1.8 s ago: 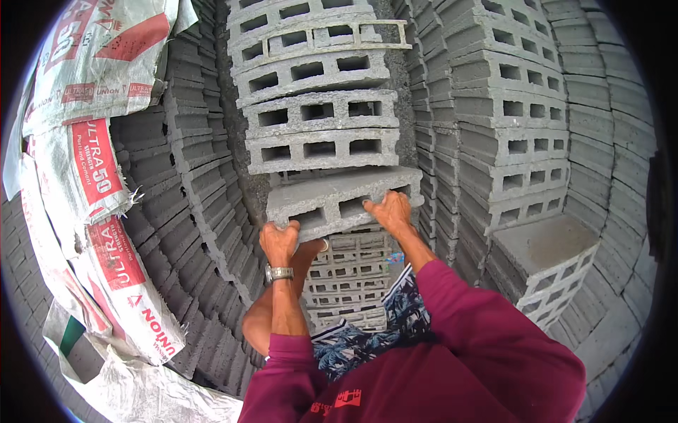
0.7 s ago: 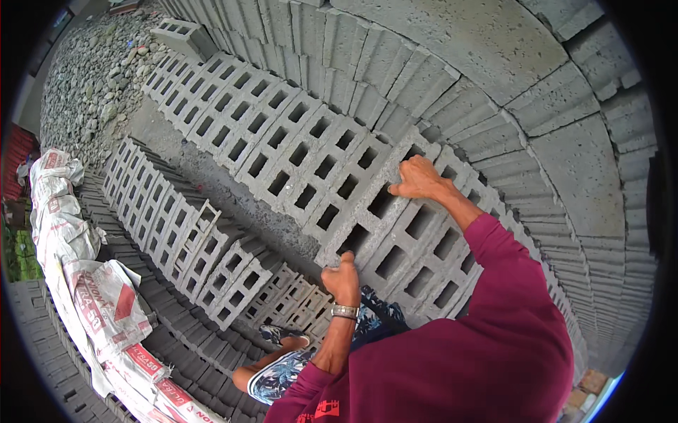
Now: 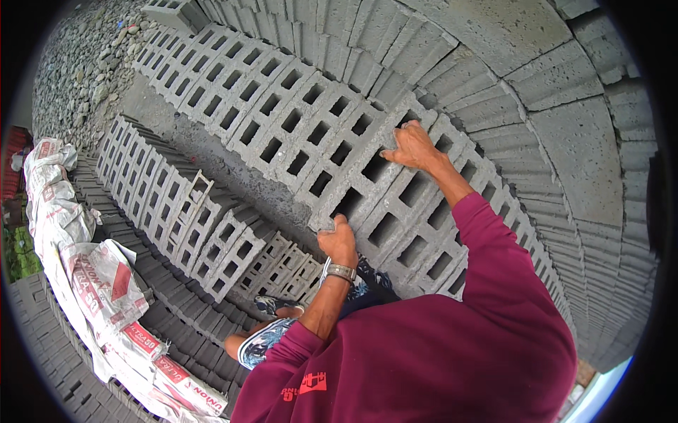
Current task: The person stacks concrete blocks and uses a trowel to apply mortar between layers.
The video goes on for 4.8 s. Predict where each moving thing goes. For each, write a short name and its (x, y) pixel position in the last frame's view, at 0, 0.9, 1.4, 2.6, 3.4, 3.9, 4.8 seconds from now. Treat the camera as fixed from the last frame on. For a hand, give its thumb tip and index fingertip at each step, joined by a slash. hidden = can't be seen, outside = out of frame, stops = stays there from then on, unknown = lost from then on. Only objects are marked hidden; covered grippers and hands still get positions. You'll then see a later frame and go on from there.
gray three-hole concrete block: (232, 266) (232, 266) (232, 266) (228, 287) (348, 149) stops
gray three-hole concrete block: (215, 252) (215, 252) (215, 252) (215, 252) (215, 252) (215, 252) (232, 251)
left hand: (339, 216)/(337, 231) (191, 334)/(197, 328) (207, 297)/(209, 298) (218, 339)/(218, 342) (315, 200)/(313, 218) (254, 234)/(263, 235) (216, 278)/(216, 283)
right hand: (385, 155)/(402, 144) (379, 146)/(396, 126) (241, 272)/(253, 258) (240, 279)/(253, 269) (367, 132)/(385, 125) (300, 114)/(318, 105) (227, 250)/(241, 242)

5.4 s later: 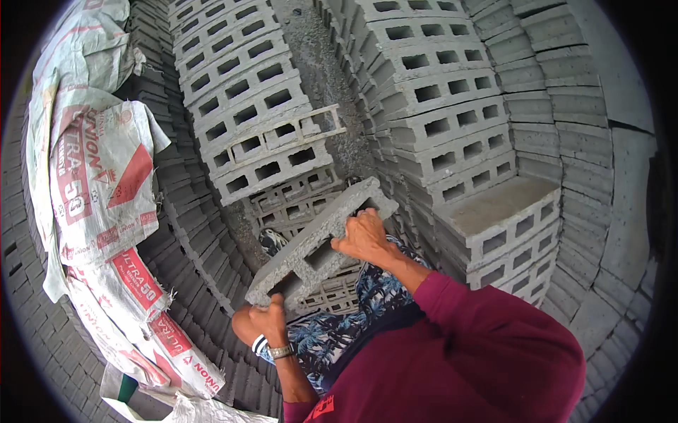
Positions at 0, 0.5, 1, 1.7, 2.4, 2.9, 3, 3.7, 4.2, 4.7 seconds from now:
gray three-hole concrete block: (318, 246) (453, 187) (492, 175) (487, 173) (487, 179) (487, 176) (488, 179) (481, 166) stops
ladder-shaped metal frame tool: (288, 132) (288, 132) (288, 132) (288, 132) (288, 132) (288, 132) (288, 132) (286, 132) (282, 131) (277, 75)
left hand: (275, 295)/(268, 305) (385, 236)/(370, 257) (465, 199)/(440, 218) (313, 201)/(312, 189) (231, 321)/(235, 324) (155, 295)/(153, 289) (131, 303)/(127, 295) (266, 168)/(262, 164) (284, 187)/(283, 182) (299, 162)/(283, 167)
right hand: (339, 240)/(355, 236) (487, 197)/(500, 197) (516, 176)/(524, 178) (515, 176)/(527, 168) (514, 178)/(522, 176) (517, 178)/(524, 176) (520, 179)/(528, 177) (314, 147)/(318, 137) (301, 133)/(315, 123) (285, 101)/(302, 115)

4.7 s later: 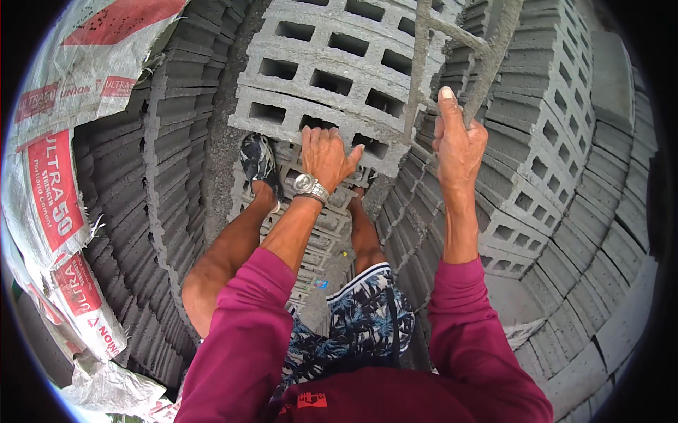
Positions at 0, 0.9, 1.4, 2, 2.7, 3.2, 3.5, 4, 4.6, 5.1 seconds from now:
gray three-hole concrete block: (318, 128) (317, 131) (317, 127) (308, 152) (319, 130) (308, 138) (305, 141) (315, 138) (310, 136) (310, 136)
ladder-shaped metal frame tool: (456, 53) (531, 119) (484, 51) (458, 66) (500, 152) (480, 142) (437, 113) (487, 138) (492, 130) (530, 97)
left hand: (358, 144)/(334, 133) (350, 139)/(329, 138) (355, 137)/(336, 137) (336, 174)/(321, 169) (392, 165)/(369, 153) (369, 172)/(339, 175) (364, 180)/(334, 181) (386, 174)/(359, 161) (403, 119)/(378, 119) (408, 121)/(391, 121)
right hand: (445, 93)/(441, 125) (520, 118)/(493, 146) (441, 87)/(433, 116) (431, 106)/(422, 129) (463, 166)/(442, 177) (466, 153)/(447, 159) (421, 142)/(411, 149) (464, 148)/(448, 160) (472, 138)/(454, 150) (505, 91)/(493, 110)

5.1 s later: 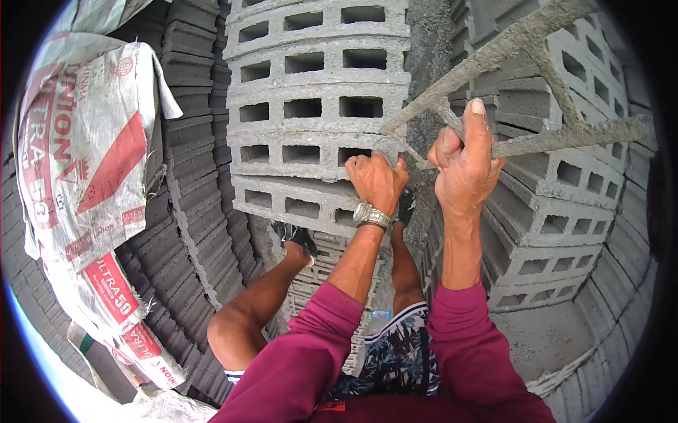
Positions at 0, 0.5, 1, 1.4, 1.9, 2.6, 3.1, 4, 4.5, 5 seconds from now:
gray three-hole concrete block: (307, 154) (310, 154) (309, 163) (306, 163) (312, 166) (304, 164) (299, 165) stops
gray three-hole concrete block: (306, 108) (306, 108) (306, 108) (306, 108) (306, 108) (306, 108) (309, 112) (326, 109) (332, 107) (340, 105)
ladder-shaped metal frame tool: (519, 90) (177, 108) (322, 16) (521, 131) (443, 96) (468, 112) (590, 56) (231, 9) (208, 25) (138, 15)
left hand: (401, 160)/(383, 166) (417, 155)/(404, 152) (409, 180)/(395, 179) (389, 177)/(367, 187) (369, 187)/(341, 201) (377, 181)/(348, 193) (406, 136)/(378, 124) (413, 101)/(406, 105) (423, 105)/(411, 107) (426, 113)/(405, 114)
right hand: (473, 104)/(465, 139) (167, 94)/(194, 115) (308, 70)/(321, 111) (483, 162)/(463, 182) (435, 143)/(422, 157) (446, 147)/(433, 164) (500, 102)/(487, 151) (255, 41)/(274, 67) (226, 59)/(249, 73) unknown

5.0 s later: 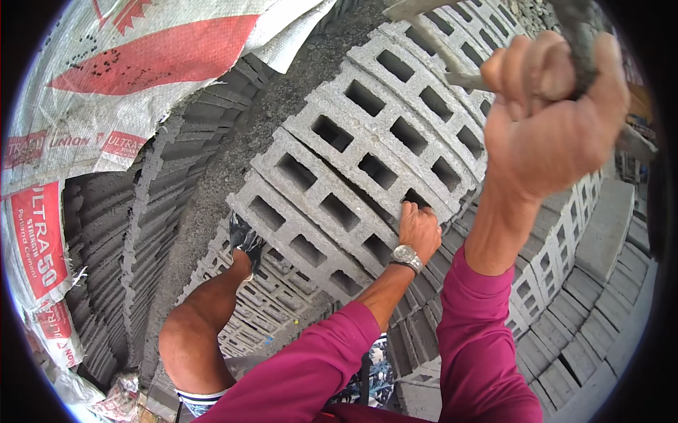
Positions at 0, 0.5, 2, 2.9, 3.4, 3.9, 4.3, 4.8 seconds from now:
gray three-hole concrete block: (377, 171) (361, 172) (370, 178) stops
gray three-hole concrete block: (408, 135) (408, 135) (408, 135) (391, 132) (398, 133) (393, 145) (379, 141) (393, 149)
ladder-shaped metal frame tool: (519, 48) (567, 165) (548, 236) (557, 125) (501, 93) (573, 214) (523, 210) (497, 193)
left hand: (438, 228)/(423, 218) (427, 232)/(413, 223) (447, 211)/(431, 191) (457, 195)/(444, 190) (460, 199)/(451, 196) (446, 214)/(435, 207) (430, 206)/(415, 201) (436, 204)/(420, 202)
right hand: (604, 52)/(562, 89) (528, 179)/(508, 204) (530, 233)/(515, 249) (531, 137)/(515, 159) (494, 129)/(478, 149) (567, 217)/(550, 231) (506, 227)/(480, 232) (498, 207)/(479, 206)

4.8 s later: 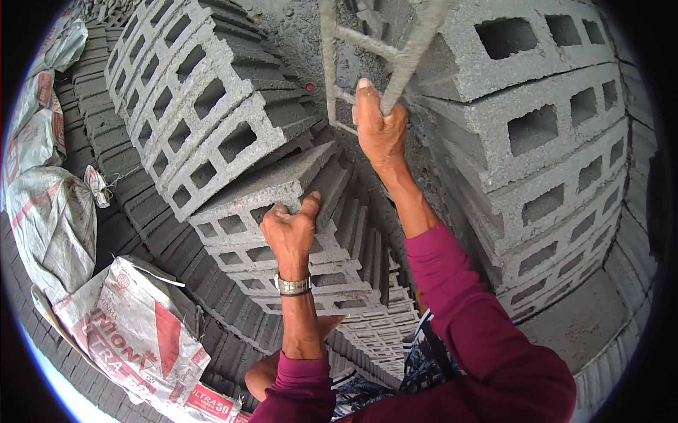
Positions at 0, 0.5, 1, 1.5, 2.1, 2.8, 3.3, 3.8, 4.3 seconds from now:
gray three-hole concrete block: (278, 307) (278, 307) (278, 307) (278, 307) (278, 307) (278, 307) (278, 307) (316, 297) (328, 278)
ladder-shaped metal frame tool: (371, 48) (338, 56) (387, 24) (344, 38) (306, 27) (262, 52) (182, 100) stops
left hand: (312, 195)/(292, 225) (322, 191)/(304, 220) (283, 120)/(258, 135) (281, 135)/(265, 155) (279, 148)/(263, 175) (274, 135)/(258, 147) (250, 310)/(246, 300) (231, 314)/(236, 306) (282, 289)/(277, 284)
right hand: (361, 86)/(359, 111) (353, 94)/(357, 117) (362, 98)/(361, 137) (348, 83)/(349, 107) (323, 66)/(327, 73) (322, 102)/(341, 102) (214, 206)/(211, 177) (336, 308)/(357, 295) (322, 295)/(351, 289)

